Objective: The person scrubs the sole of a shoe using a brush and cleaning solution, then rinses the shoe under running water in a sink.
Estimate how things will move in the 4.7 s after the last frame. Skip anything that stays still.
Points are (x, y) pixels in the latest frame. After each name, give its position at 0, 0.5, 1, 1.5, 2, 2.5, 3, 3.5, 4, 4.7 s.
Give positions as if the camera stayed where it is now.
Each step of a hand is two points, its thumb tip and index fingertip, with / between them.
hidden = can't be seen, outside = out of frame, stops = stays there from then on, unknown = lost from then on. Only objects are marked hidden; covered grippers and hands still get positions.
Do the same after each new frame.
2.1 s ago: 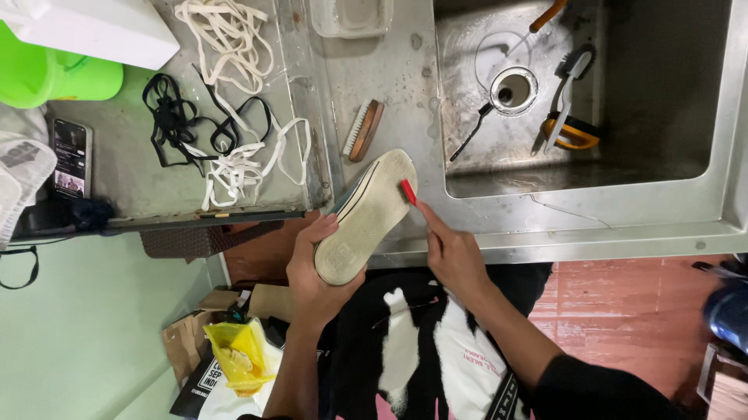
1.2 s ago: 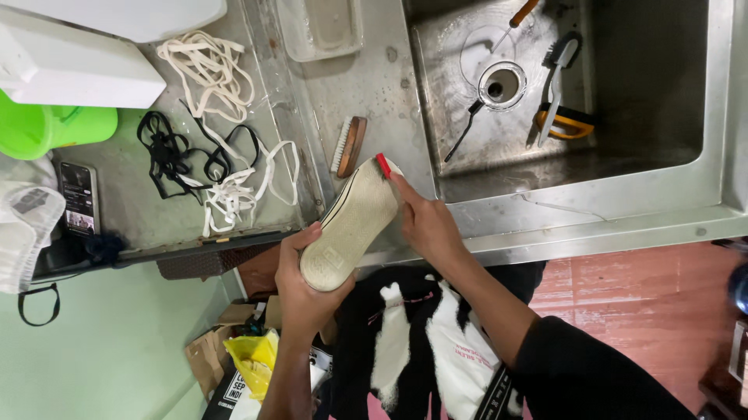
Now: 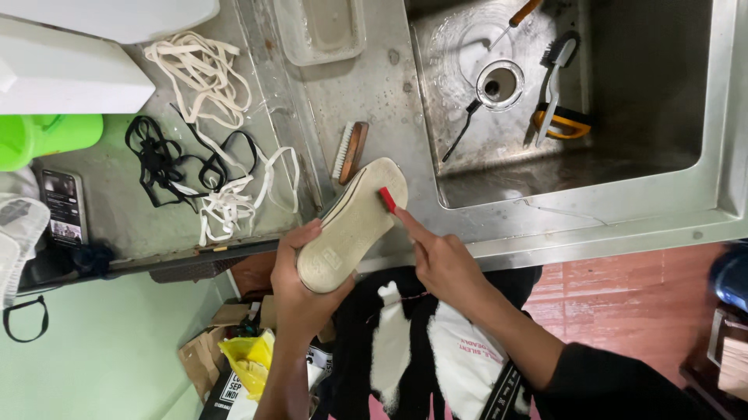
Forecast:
sneaker with cream sole: (352, 225) (361, 220) (363, 220) (364, 224) (360, 226) (362, 222) (365, 224) (365, 222) (370, 229) (375, 230)
red toothbrush: (400, 215) (381, 185) (382, 199) (388, 208) (380, 175) (389, 198) (378, 185) (384, 205) (377, 190) (381, 175)
left hand: (354, 269)/(316, 232) (355, 269)/(324, 227) (352, 271)/(321, 227) (352, 280)/(323, 239) (349, 282)/(323, 242) (345, 280)/(323, 240) (350, 281)/(331, 242) (349, 277)/(328, 239) (357, 283)/(341, 242) (368, 283)/(351, 249)
right hand: (421, 249)/(398, 210) (396, 215)/(381, 178) (401, 245)/(379, 194) (410, 252)/(387, 200) (396, 206)/(379, 165) (403, 229)/(389, 190) (392, 219)/(379, 176) (399, 247)/(385, 198) (389, 223)/(378, 181) (397, 202)/(379, 171)

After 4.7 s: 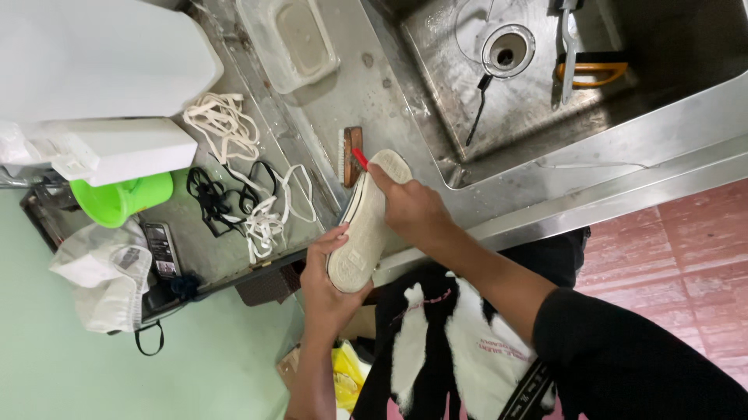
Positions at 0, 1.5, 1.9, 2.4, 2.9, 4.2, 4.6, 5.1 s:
sneaker with cream sole: (366, 222) (357, 220) (353, 217) (348, 213) (346, 203) (345, 191) stops
red toothbrush: (373, 171) (397, 206) (398, 216) (405, 209) (408, 176) (401, 157) (411, 167) (409, 177)
left hand: (370, 272)/(344, 242) (363, 270)/(321, 241) (353, 268)/(316, 236) (349, 263)/(309, 230) (351, 250)/(311, 213) (336, 238)/(297, 200) stops
right hand: (391, 193)/(372, 168) (417, 229)/(398, 197) (431, 250)/(397, 210) (427, 229)/(406, 202) (430, 191)/(405, 173) (413, 176)/(400, 147) (422, 187)/(407, 158) (427, 194)/(407, 170)

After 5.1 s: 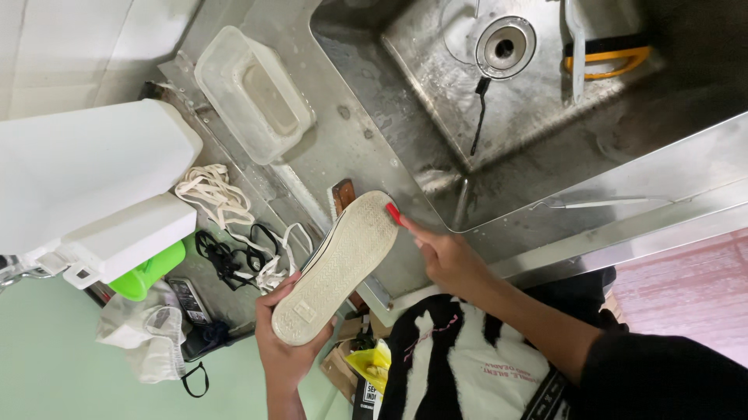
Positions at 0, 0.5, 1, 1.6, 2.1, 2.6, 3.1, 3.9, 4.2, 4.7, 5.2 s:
red toothbrush: (408, 228) (390, 201) (398, 224) (382, 209) (391, 230) (372, 197) (374, 219) (392, 189) (384, 203) (387, 196) (396, 182)
left hand: (333, 321)/(291, 290) (333, 321)/(291, 290) (331, 319)/(287, 287) (332, 319)/(288, 286) (335, 323)/(292, 291) (336, 325)/(294, 292) (334, 324)/(294, 291) (341, 322)/(302, 300) stops
right hand: (428, 246)/(405, 218) (405, 216)/(386, 187) (416, 242)/(397, 214) (401, 231)/(377, 197) (419, 257)/(388, 220) (388, 209)/(362, 181) (389, 255)/(363, 223) (363, 207)/(379, 211) (358, 221)/(380, 229) (357, 206)/(377, 227) (364, 194)/(377, 206)

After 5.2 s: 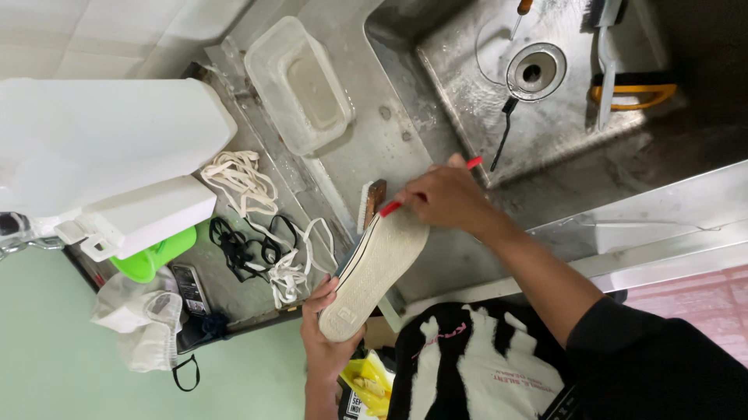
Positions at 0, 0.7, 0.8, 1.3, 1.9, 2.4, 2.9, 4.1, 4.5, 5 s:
red toothbrush: (430, 187) (439, 178) (420, 200) (423, 197) (452, 204) (463, 197) (457, 190) (444, 182) (440, 183) (446, 195)
left hand: (363, 322)/(332, 297) (365, 321)/(332, 295) (366, 323)/(332, 296) (367, 325)/(334, 295) (375, 324)/(337, 296) (369, 324)/(334, 294) (366, 325)/(331, 294) (358, 312)/(325, 282) (355, 308)/(322, 277) (355, 314)/(324, 278)
right hand: (398, 195)/(407, 209) (408, 185)/(434, 203) (390, 212)/(411, 229) (394, 204)/(406, 222) (424, 208)/(431, 224) (435, 207)/(456, 216) (430, 207)/(444, 215) (417, 216)/(432, 207) (422, 212)/(426, 210) (427, 218)/(427, 222)

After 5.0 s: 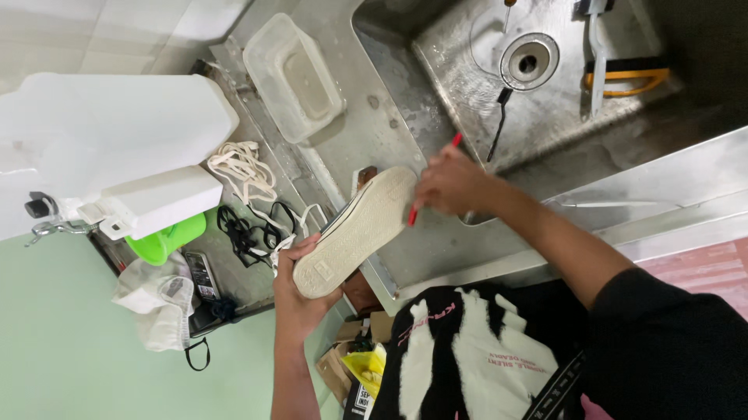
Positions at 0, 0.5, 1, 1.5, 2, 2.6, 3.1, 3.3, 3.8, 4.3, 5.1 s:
sneaker with cream sole: (355, 231) (353, 232) (350, 234) (346, 236) (355, 257) (411, 240) (498, 162) (514, 113) (539, 110) (530, 118) (530, 114)
red toothbrush: (435, 178) (428, 189) (405, 189) (412, 196) (571, 120) outside outside outside outside outside outside
orange faucet hose: (510, 2) (510, 2) (510, 2) (510, 2) (510, 2) outside outside outside outside outside outside
left hand: (342, 286)/(311, 251) (338, 282)/(310, 252) (336, 282)/(311, 252) (340, 284)/(310, 254) (357, 302)/(318, 275) (425, 308)/(366, 294) (518, 223)/(459, 201) (528, 164)/(474, 139) (548, 145)/(515, 116) (525, 164)/(497, 131) (527, 159)/(499, 128)
right hand: (416, 200)/(418, 205) (405, 219)/(417, 214) (384, 228)/(397, 217) (392, 231)/(402, 224) (546, 126)/(546, 117) outside outside outside outside outside (601, 7)/(618, 4)

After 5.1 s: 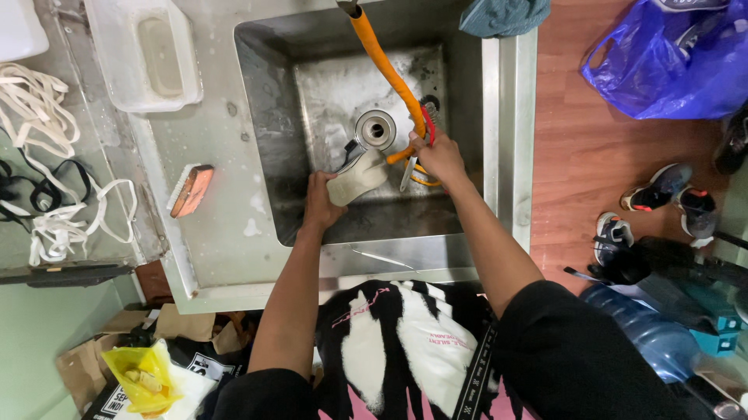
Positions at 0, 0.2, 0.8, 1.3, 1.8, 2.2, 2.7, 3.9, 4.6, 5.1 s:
sneaker with cream sole: (358, 177) (352, 182) (250, 252) (176, 321) (176, 302) (191, 239) (184, 230) (190, 241) (172, 250) (192, 248)
red toothbrush: (430, 128) (435, 122) (427, 143) (418, 198) (409, 191) (381, 149) (382, 125) (244, 80) (186, 70) (265, 182)
orange faucet hose: (399, 85) (398, 77) (349, 55) stops
left hand: (346, 209)/(333, 178) (342, 210)/(333, 178) (239, 337)/(158, 322) (150, 394)/(63, 380) (158, 366)/(87, 360) (188, 293)/(140, 279) (182, 282)/(131, 264) (197, 293)/(148, 272) (180, 298)/(139, 267) (202, 298)/(154, 270)
right hand: (410, 134)/(422, 135) (417, 124)/(430, 131) (427, 153)/(430, 148) (419, 209)/(419, 188) (414, 211)/(412, 191) (387, 164)/(380, 145) (384, 138)/(381, 123) (264, 99)/(241, 70) (205, 83)/(196, 79) (281, 191)/(273, 181)

